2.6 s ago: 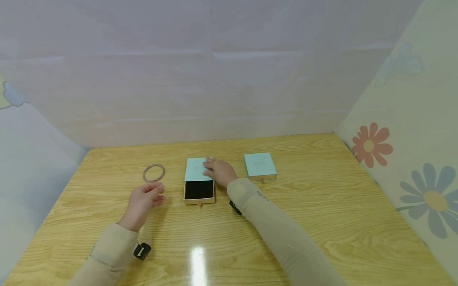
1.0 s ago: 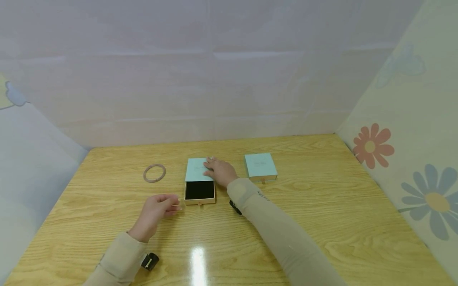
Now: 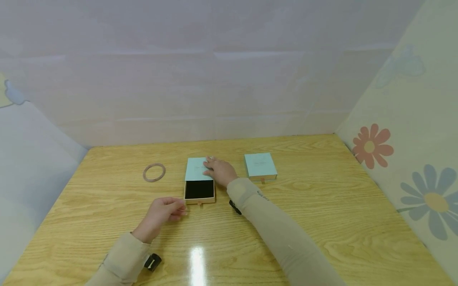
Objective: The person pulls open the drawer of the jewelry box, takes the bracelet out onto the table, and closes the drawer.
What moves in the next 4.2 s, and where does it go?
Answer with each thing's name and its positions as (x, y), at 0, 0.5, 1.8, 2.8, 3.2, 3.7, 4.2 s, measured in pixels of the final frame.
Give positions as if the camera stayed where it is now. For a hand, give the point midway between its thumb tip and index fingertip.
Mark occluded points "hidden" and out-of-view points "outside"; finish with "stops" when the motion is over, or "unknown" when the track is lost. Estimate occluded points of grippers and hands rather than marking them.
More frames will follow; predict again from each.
left hand: (189, 205) (196, 206) (206, 205) (206, 204) (206, 202) stops

